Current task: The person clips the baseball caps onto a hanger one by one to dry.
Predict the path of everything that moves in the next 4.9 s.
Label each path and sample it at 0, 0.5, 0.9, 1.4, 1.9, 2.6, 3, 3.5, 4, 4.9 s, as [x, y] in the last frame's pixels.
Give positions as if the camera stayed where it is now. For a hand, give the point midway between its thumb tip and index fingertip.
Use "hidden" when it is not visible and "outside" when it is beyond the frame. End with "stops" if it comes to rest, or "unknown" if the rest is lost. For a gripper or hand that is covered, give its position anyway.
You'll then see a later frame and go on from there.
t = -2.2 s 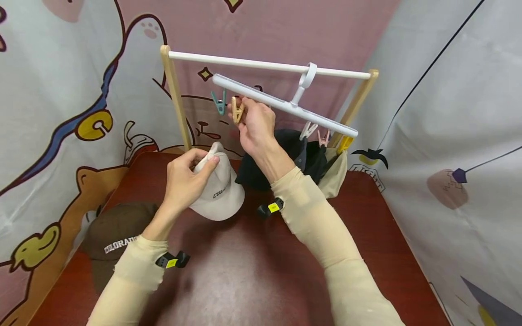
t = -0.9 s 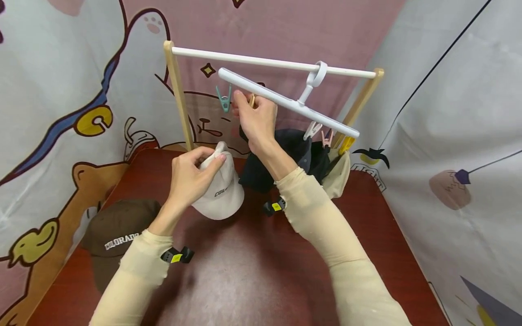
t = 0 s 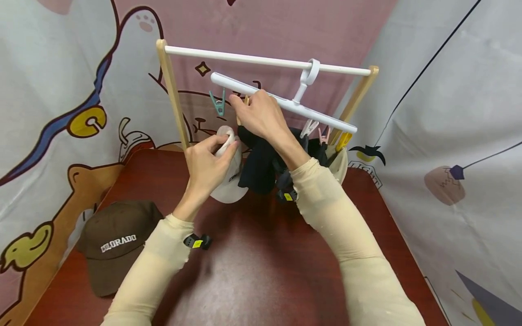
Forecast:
white baseball cap: [229, 172] [230, 165] [237, 165] [242, 166] [243, 168] [236, 163] [237, 161] [237, 140] [236, 139] [214, 141]
left hand: [239, 140] [246, 135] [248, 132] [248, 131] [246, 132] [241, 135] [240, 136] [240, 142] [230, 149] [147, 176]
right hand: [243, 109] [246, 111] [245, 112] [247, 113] [245, 116] [242, 123] [241, 126] [242, 121] [240, 130] [215, 162]

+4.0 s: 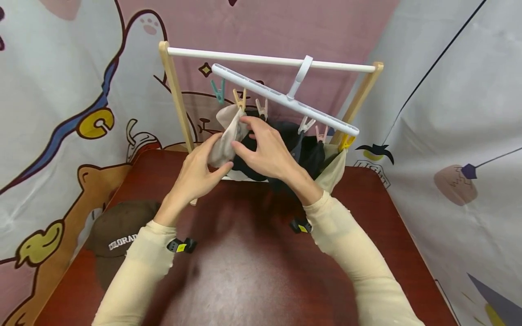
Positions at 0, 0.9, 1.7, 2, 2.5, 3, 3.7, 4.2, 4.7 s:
white baseball cap: [228, 139] [205, 140] stops
brown Colorado baseball cap: [120, 240] [120, 240] [120, 240] [117, 250] [109, 257] [96, 248] [106, 222] [156, 195] [177, 178]
left hand: [231, 149] [152, 175] [127, 198] [128, 205] [123, 210] [126, 206] [158, 181] [188, 158] [205, 146]
right hand: [241, 130] [217, 161] [192, 187] [195, 179] [216, 120] [227, 82] [220, 83] [220, 105] [223, 111]

